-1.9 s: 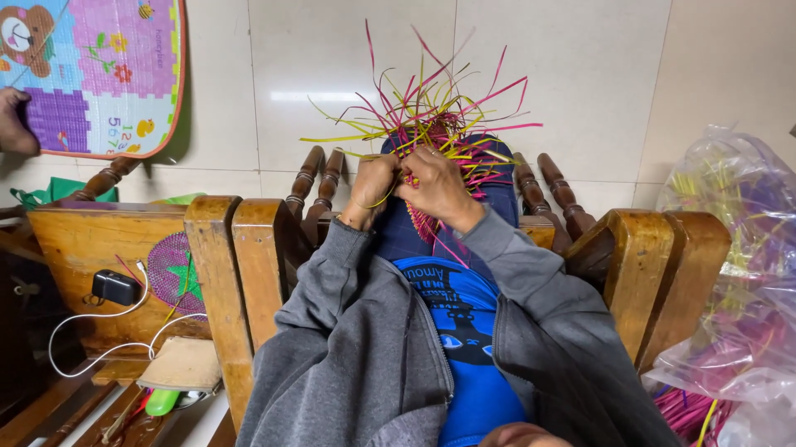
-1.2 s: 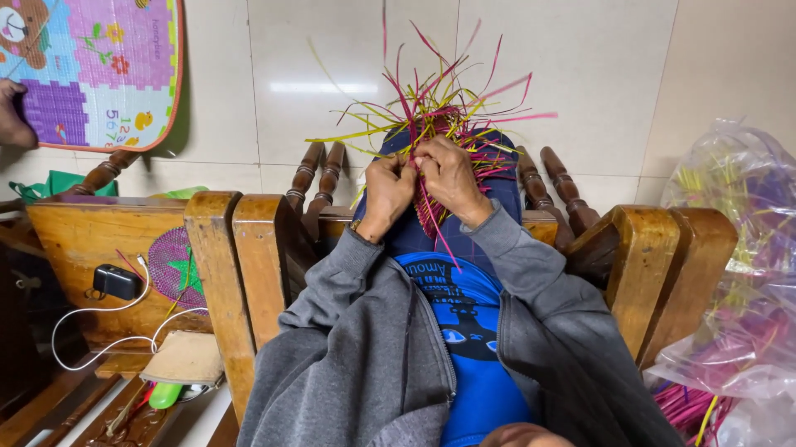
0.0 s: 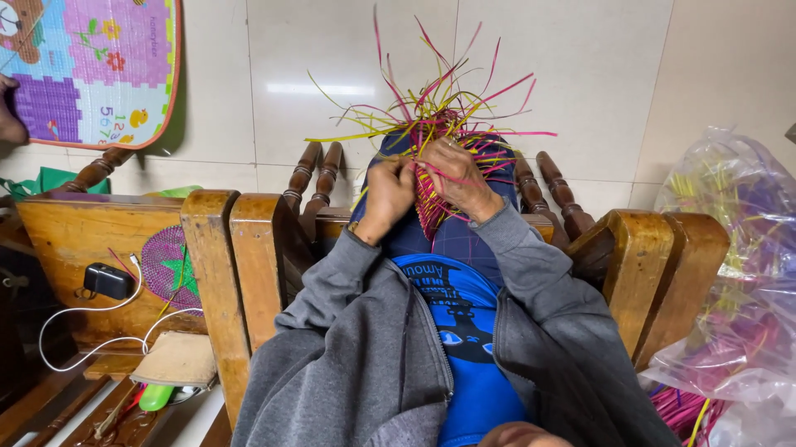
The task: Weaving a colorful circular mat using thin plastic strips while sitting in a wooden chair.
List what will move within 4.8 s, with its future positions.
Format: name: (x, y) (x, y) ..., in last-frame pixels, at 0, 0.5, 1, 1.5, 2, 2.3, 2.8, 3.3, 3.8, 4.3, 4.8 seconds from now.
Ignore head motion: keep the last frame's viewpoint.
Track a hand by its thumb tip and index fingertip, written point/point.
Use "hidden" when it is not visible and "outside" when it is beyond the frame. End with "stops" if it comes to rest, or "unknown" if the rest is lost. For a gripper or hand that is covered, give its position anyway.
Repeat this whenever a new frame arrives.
left hand: (412, 164)/(416, 167) (408, 165)/(416, 160) (407, 164)/(413, 162) (407, 165)/(416, 161) (406, 166)/(412, 159) (413, 161)/(416, 150) (408, 151)/(404, 168) (398, 155)/(398, 166) (390, 154)/(398, 160) (411, 156)/(419, 158) (408, 161)/(416, 160)
right hand: (420, 159)/(418, 164) (415, 163)/(413, 161) (417, 167)/(413, 168) (419, 158)/(416, 152) (421, 162)/(416, 159) (422, 162)/(418, 161) (425, 164)/(416, 154) (413, 174)/(406, 176) (412, 147)/(413, 154) (410, 150)/(415, 148) (421, 167)/(420, 157)

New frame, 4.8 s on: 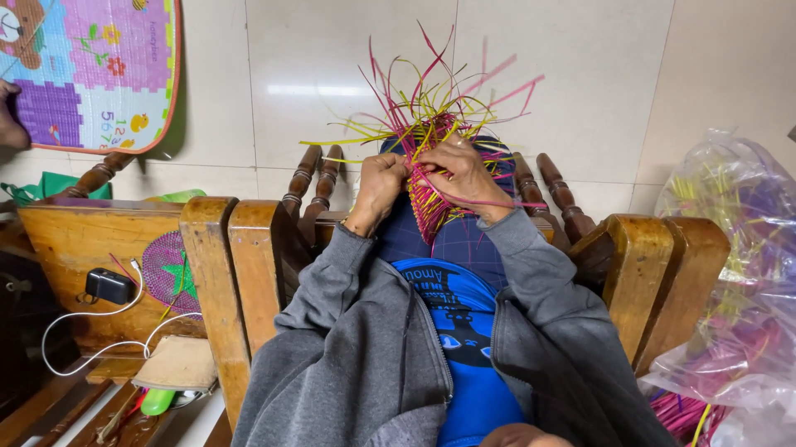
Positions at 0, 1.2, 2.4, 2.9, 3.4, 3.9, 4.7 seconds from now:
pink and yellow woven mat with loose strips: (432, 164) (431, 163) (437, 164) (417, 188) (423, 190) (418, 195) (423, 189)
left hand: (407, 167)/(414, 166) (401, 164)/(410, 165) (404, 167)/(410, 158) (390, 223)/(394, 217) (374, 206)/(377, 204) (392, 210)/(396, 215) (381, 198)/(382, 209)
right hand: (419, 174)/(418, 164) (412, 169)/(414, 172) (422, 165)/(425, 167) (400, 220)/(401, 232) (360, 259)/(364, 263) (397, 227)/(394, 215) (385, 218)/(385, 217)

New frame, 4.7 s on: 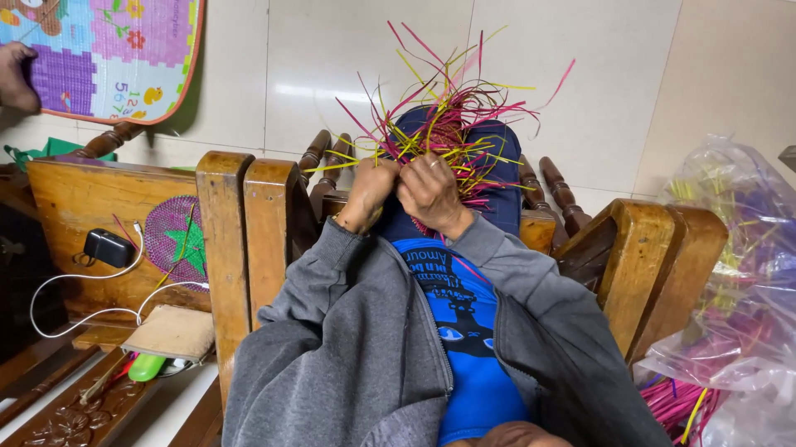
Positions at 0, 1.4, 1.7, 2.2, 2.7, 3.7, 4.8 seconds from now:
left hand: (394, 167)/(394, 178) (407, 180)/(411, 172) (410, 173)/(417, 174) (414, 176)/(417, 172) (420, 174)/(424, 171) (418, 170)/(418, 169) (409, 171)/(420, 156)
right hand: (401, 176)/(401, 175) (412, 177)/(407, 168) (423, 174)/(415, 176) (417, 165)/(411, 156) (423, 167)/(421, 162) (416, 178)/(413, 176) (384, 220)/(384, 228)

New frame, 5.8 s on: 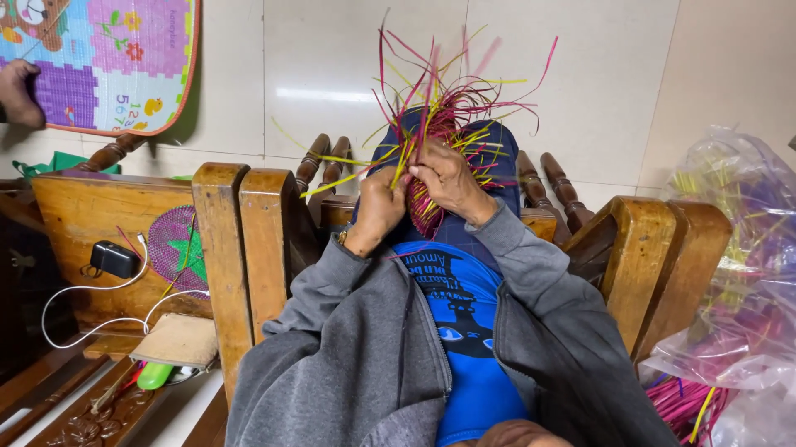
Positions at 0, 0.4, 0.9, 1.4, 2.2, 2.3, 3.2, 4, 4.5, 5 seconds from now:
left hand: (407, 176)/(408, 178) (393, 172)/(398, 174) (401, 168)/(401, 177) (403, 165)/(406, 175) (412, 171)/(417, 167) (411, 170)/(415, 170) (408, 172)/(414, 164) (406, 173)/(417, 169) (412, 168)/(415, 163) (419, 163)/(423, 169)
right hand: (411, 165)/(404, 163) (405, 181)/(402, 176) (430, 151)/(435, 159) (415, 161)/(420, 168) (418, 163)/(417, 159) (416, 162)/(416, 155) (422, 169)/(414, 161) (422, 175)/(417, 176) (416, 162)/(413, 161) (432, 183)/(438, 176)

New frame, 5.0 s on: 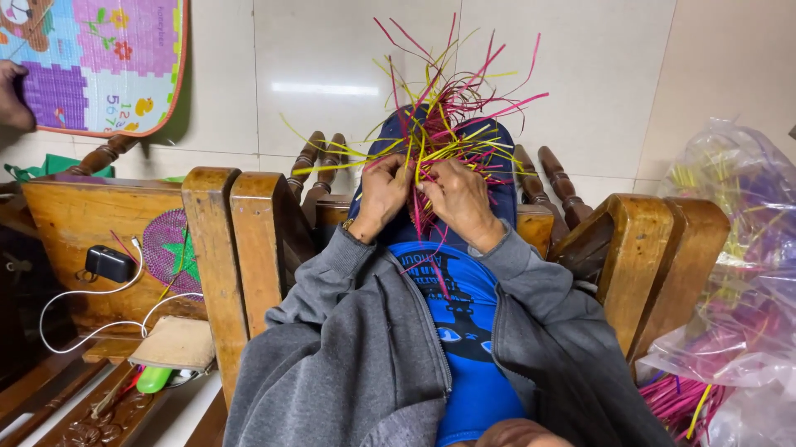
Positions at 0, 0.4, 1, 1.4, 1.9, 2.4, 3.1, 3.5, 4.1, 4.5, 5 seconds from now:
pink and yellow woven mat with loose strips: (429, 159) (432, 159) (431, 160) (430, 158) (433, 157) (431, 156) (432, 153) (426, 147) (412, 155) stops
left hand: (412, 163)/(416, 169) (408, 171)/(415, 173) (411, 165)/(413, 156) (405, 161)/(408, 160) (409, 168)/(407, 178) (412, 166)/(414, 170) (408, 173)/(407, 177) (404, 167)/(401, 172) (397, 166)/(398, 174) (399, 168)/(399, 177) (404, 167)/(400, 161)
right hand: (426, 184)/(431, 176) (421, 156)/(417, 161) (410, 162)/(407, 153) (403, 187)/(405, 186) (416, 176)/(413, 162) (422, 159)/(443, 132) (409, 172)/(432, 158) (394, 145)/(418, 124) (369, 140)/(381, 131) (368, 83)/(390, 62) (408, 153)/(400, 152)

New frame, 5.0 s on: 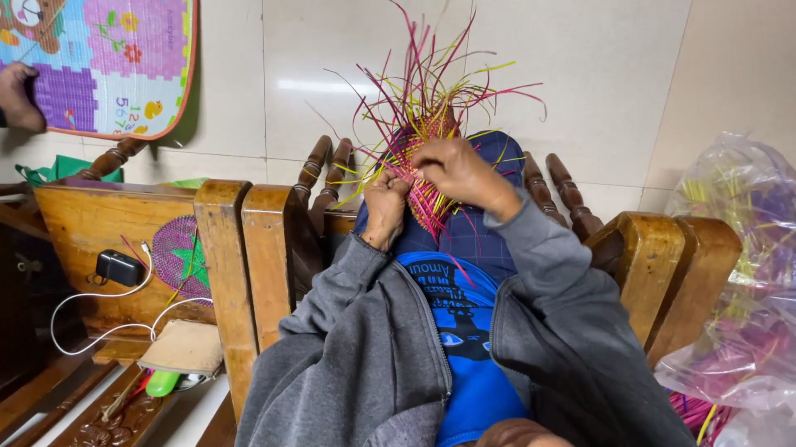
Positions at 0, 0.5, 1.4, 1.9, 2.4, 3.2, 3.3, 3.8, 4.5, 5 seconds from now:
left hand: (412, 178)/(408, 172) (402, 182)/(407, 174) (401, 182)/(404, 184) (396, 173)/(402, 182) (402, 169)/(409, 175) (409, 181)/(416, 184) (408, 179)/(415, 180) (409, 179)/(416, 177) (403, 174)/(407, 179) (413, 171)/(415, 179)
right hand: (419, 169)/(410, 168) (409, 180)/(400, 170) (405, 188)/(396, 186) (407, 184)/(401, 184) (421, 157)/(425, 163) (438, 158)/(432, 154) (424, 177)/(422, 164) (417, 180)/(412, 180) (414, 180)/(409, 181) (416, 157)/(412, 156)

